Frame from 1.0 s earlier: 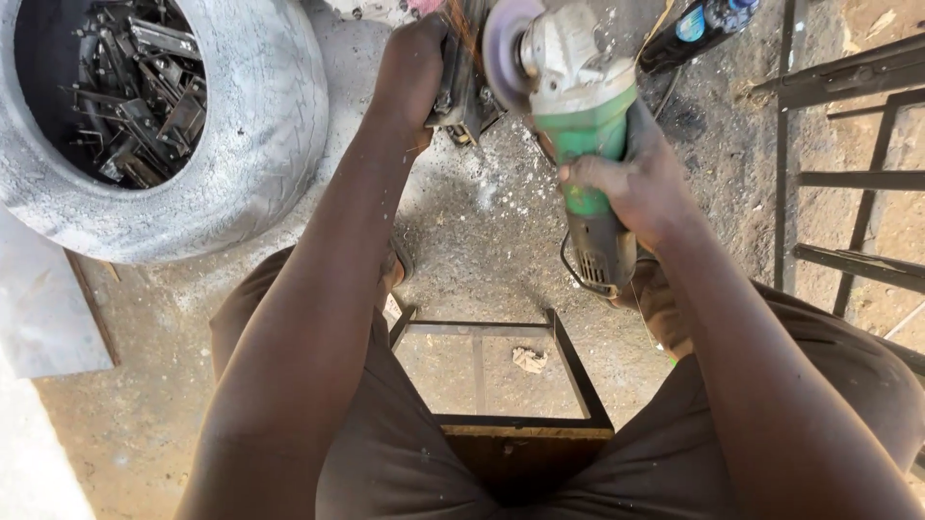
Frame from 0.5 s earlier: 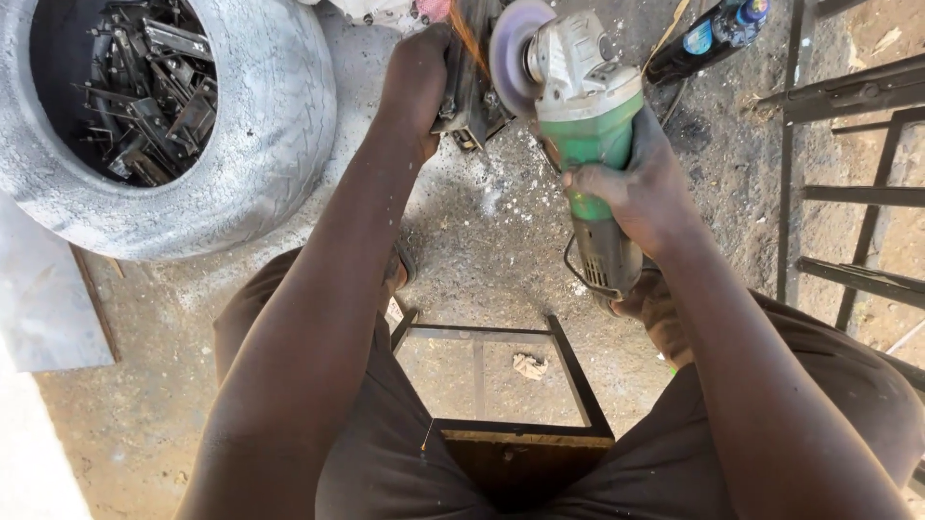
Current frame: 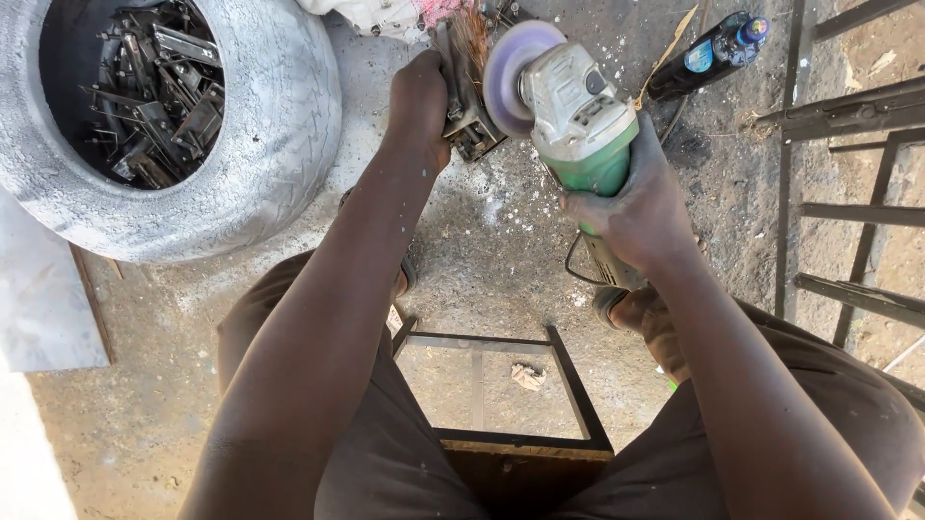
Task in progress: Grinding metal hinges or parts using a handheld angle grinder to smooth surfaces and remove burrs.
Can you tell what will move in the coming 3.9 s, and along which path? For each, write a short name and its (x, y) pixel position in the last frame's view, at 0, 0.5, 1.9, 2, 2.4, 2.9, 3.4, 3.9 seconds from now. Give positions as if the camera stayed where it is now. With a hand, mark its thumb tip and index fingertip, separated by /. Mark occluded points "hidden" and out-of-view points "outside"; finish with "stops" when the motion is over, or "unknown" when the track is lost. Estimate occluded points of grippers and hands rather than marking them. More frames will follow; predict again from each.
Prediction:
green angle grinder: (587, 156) (594, 152) stops
bunch of metal hinges: (467, 94) (472, 84) (486, 104) (486, 104) (487, 85) stops
left hand: (443, 61)/(462, 75) (444, 53)/(461, 69) (456, 70)/(464, 88) (456, 67)/(463, 86) (462, 49)/(492, 66) (469, 56)/(494, 77) (459, 62)/(480, 76) (456, 66)/(484, 71)
right hand: (556, 203)/(593, 130) (563, 195)/(601, 122) (577, 194)/(599, 117) (572, 194)/(599, 110) (573, 195)/(604, 115) (573, 191)/(596, 117) (555, 201)/(591, 136) (559, 187)/(590, 129)

